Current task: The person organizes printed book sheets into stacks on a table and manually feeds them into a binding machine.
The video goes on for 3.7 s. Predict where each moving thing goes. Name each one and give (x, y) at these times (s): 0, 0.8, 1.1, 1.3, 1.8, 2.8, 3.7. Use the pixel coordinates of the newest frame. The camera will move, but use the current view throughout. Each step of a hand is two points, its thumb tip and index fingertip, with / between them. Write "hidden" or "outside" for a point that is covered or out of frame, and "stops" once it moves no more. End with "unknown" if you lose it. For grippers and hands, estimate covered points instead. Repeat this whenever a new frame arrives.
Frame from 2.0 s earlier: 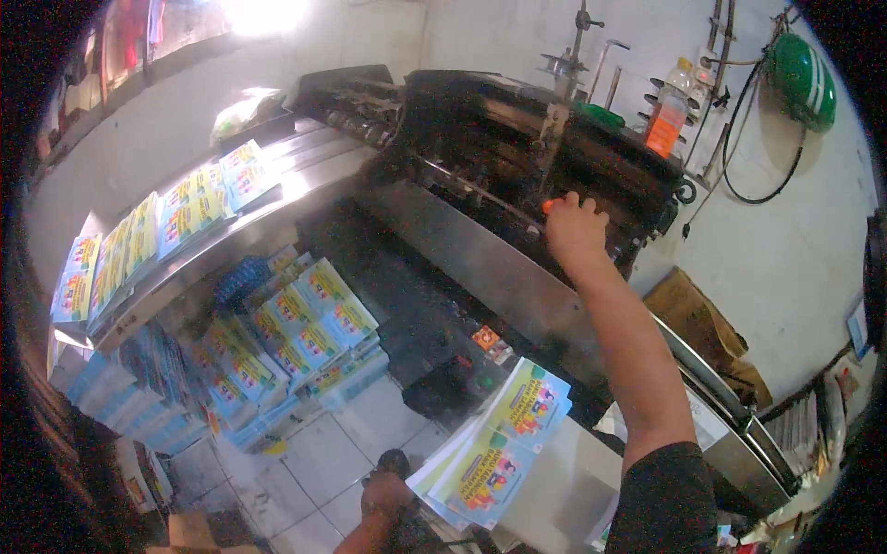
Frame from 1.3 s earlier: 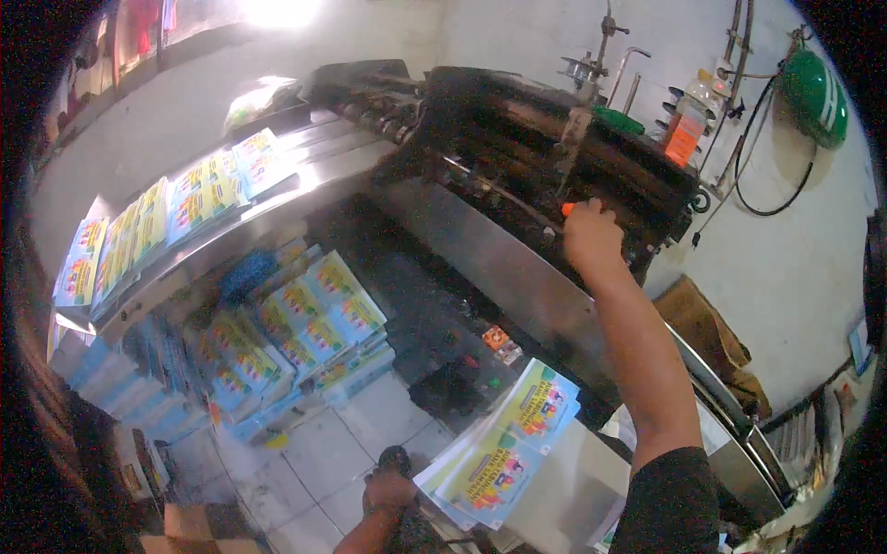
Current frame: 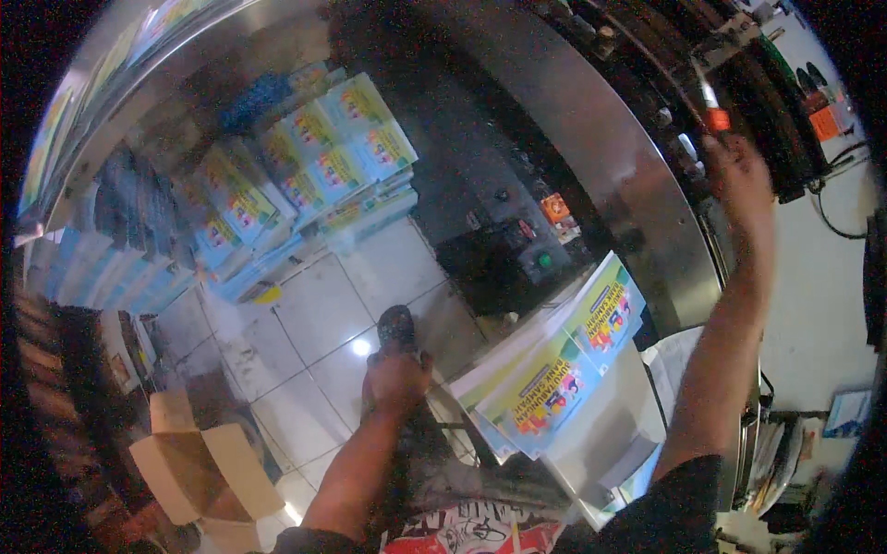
orange-handled pliers: (717, 116) (630, 123) (642, 120) (648, 126) (632, 138) (625, 147) (632, 239)
right hand: (707, 141)/(706, 143) (639, 130)/(624, 124) (651, 124)/(636, 116) (656, 129)/(645, 119) (644, 137)/(632, 128) (631, 148)/(623, 144) (650, 276)/(654, 250)

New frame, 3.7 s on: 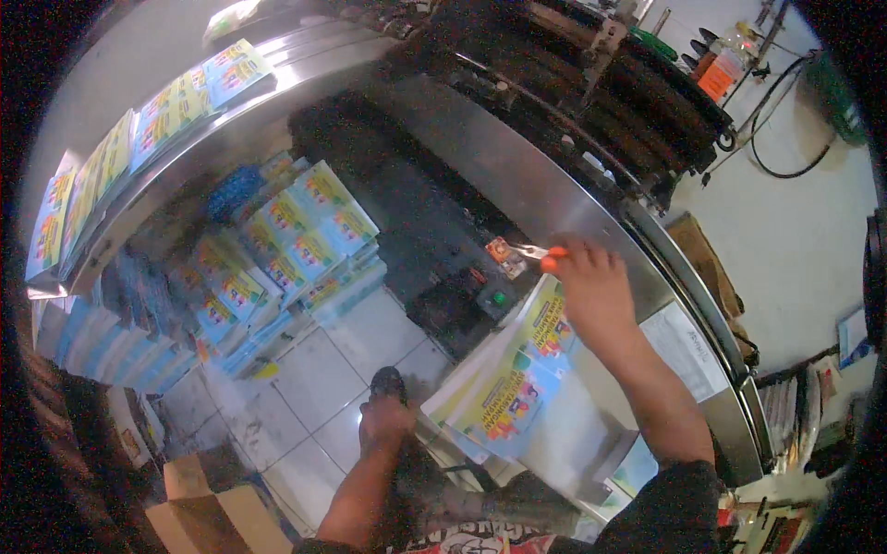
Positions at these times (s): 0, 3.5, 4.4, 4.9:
orange-handled pliers: (550, 255) (562, 427) stops
blue printed booklet: hidden (794, 393) (728, 366) (728, 366)
blue printed booklet: hidden (636, 473) (647, 474) (758, 387)
right hand: (568, 279)/(567, 257) (782, 442)/(790, 426) (650, 520)/(662, 493) (763, 429)/(771, 413)

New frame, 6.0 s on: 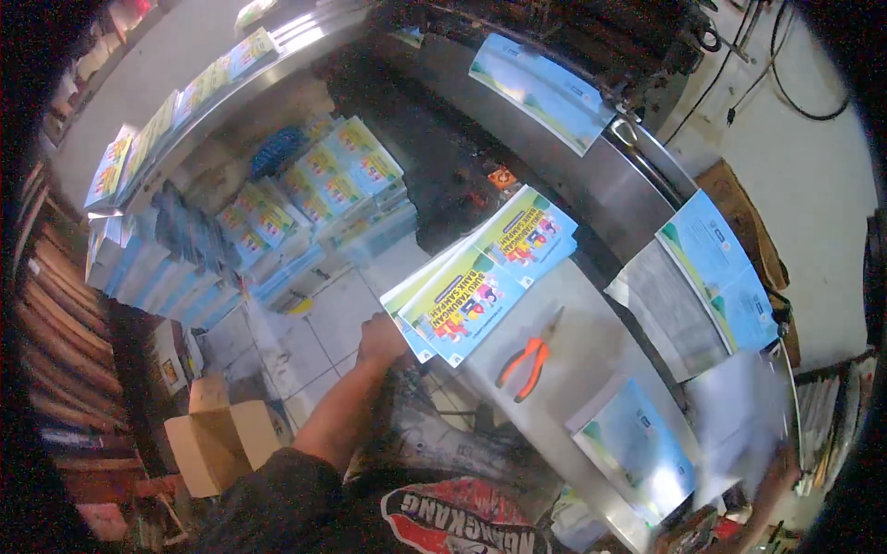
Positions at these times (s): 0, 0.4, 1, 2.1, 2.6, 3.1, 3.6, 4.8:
blue printed booklet: (735, 422) (774, 391) (690, 200) stops
blue printed booklet: (635, 450) (635, 450) (635, 440) (768, 393) stops
left hand: (408, 331)/(399, 323) (411, 331)/(401, 321) (410, 329)/(403, 321) (411, 331)/(399, 326) (384, 309)/(383, 305) unknown
right hand: (779, 455)/(782, 442) (770, 432)/(781, 410) (608, 495)/(640, 458) (761, 426)/(770, 407) (722, 428)/(736, 409) (644, 225)/(657, 191) (649, 349)/(688, 320) outside

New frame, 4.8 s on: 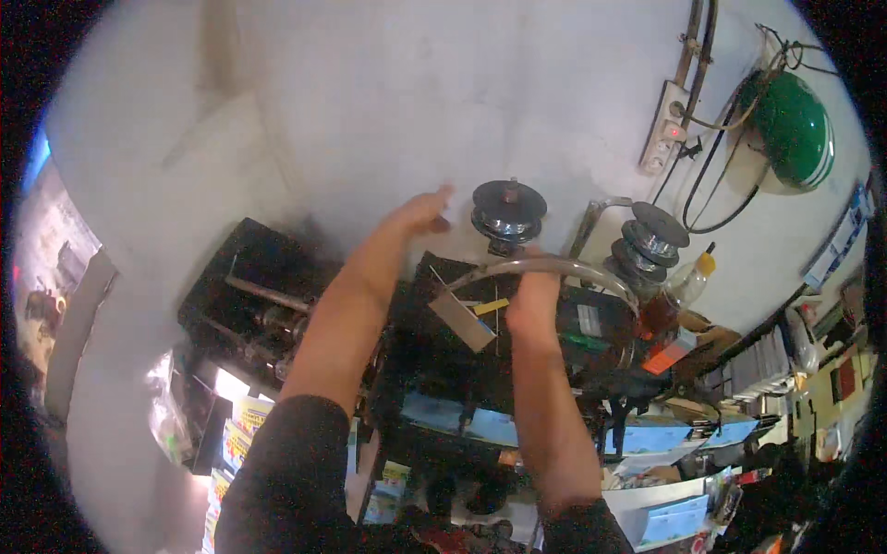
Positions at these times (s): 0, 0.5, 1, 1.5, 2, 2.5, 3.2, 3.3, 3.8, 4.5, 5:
black wire spool: (507, 211) (519, 219) (476, 215) (512, 215) (508, 216) (510, 215) (498, 211) (516, 216) (518, 213) (499, 213) (510, 211)
left hand: (450, 182)/(447, 207) (488, 205)/(495, 211) (446, 197)/(454, 205) (475, 198)/(481, 207) (475, 198)/(475, 198) (468, 197)/(474, 207) (464, 213)/(464, 217) (484, 214)/(483, 218) (480, 203)/(475, 200) (467, 182)/(468, 193) (490, 190)/(490, 192)
right hand: (528, 247)/(523, 242) (532, 268)/(541, 253) (511, 224)/(504, 220) (554, 225)/(547, 219) (553, 215)/(543, 208) (533, 224)/(538, 222) (532, 240)/(532, 227) (535, 252)/(536, 244) (542, 237)/(550, 233) (533, 239)/(534, 243) (558, 205)/(567, 195)

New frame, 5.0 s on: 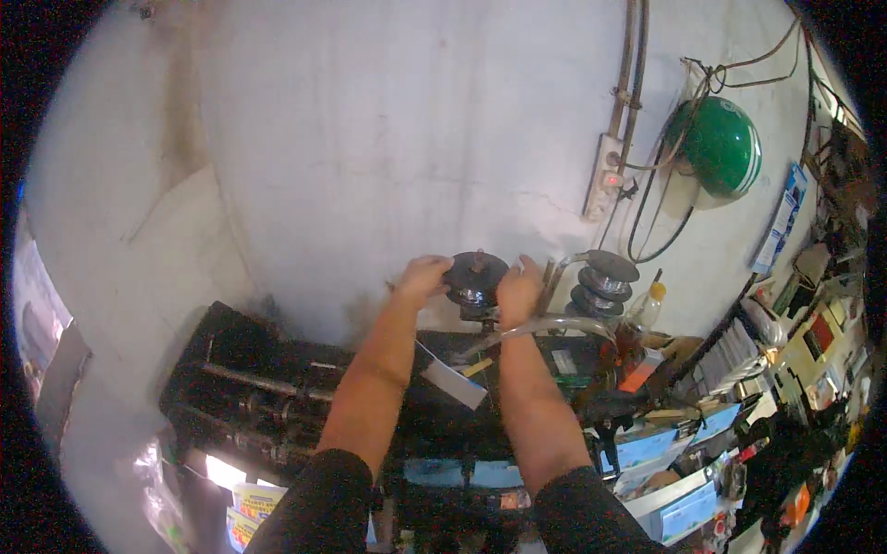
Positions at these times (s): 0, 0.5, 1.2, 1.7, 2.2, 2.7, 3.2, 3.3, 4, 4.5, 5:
black wire spool: (475, 278) (467, 282) (498, 294) (498, 294) (498, 294) (498, 294) hidden hidden hidden hidden hidden
left hand: (450, 260)/(450, 262) (446, 262)/(447, 272) (368, 266)/(367, 257) (283, 419)/(262, 392) outside/(465, 542) outside outside outside outside outside outside
right hand: (514, 265)/(521, 255) (483, 262)/(482, 256) outside/(522, 546) outside outside (693, 540)/(698, 521) (682, 513)/(683, 499) (686, 520)/(687, 503) (684, 528)/(686, 511) stops

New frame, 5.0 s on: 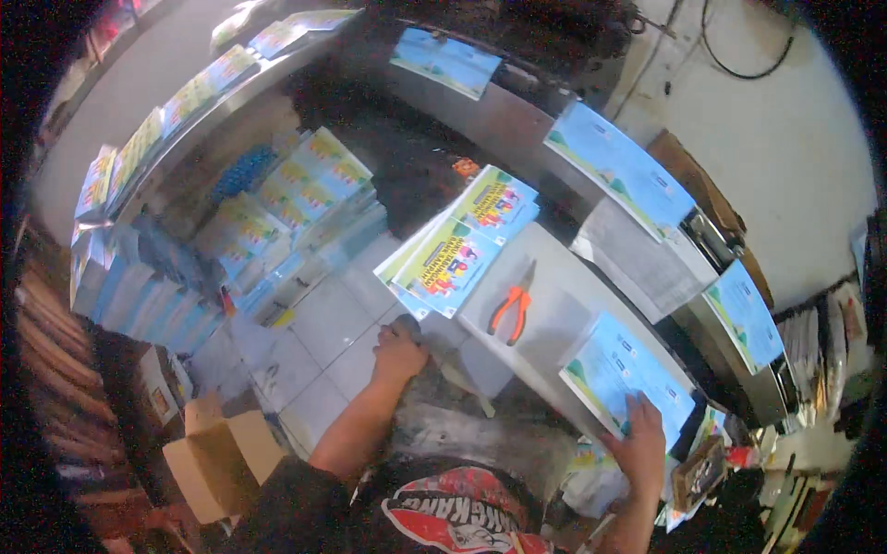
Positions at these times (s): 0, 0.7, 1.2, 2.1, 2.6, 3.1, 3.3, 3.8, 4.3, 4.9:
blue printed booklet: (626, 377) (621, 391) (753, 304) (668, 221) stops
blue printed booklet: hidden hidden (627, 383) (627, 383) (757, 313) (748, 320) stops
blue printed booklet: hidden hidden hidden hidden (629, 382) (629, 382) (623, 383) (784, 293) (743, 315) (743, 315)
left hand: (423, 346)/(392, 323) (405, 341)/(382, 326) stops
right hand: (609, 440)/(635, 398) (675, 419)/(676, 398) (763, 337)/(767, 316) (657, 420)/(657, 404) (765, 346)/(769, 323) (608, 429)/(633, 389) (609, 442)/(628, 407) (796, 346)/(803, 328) (712, 375)/(719, 354) (620, 440)/(627, 410)

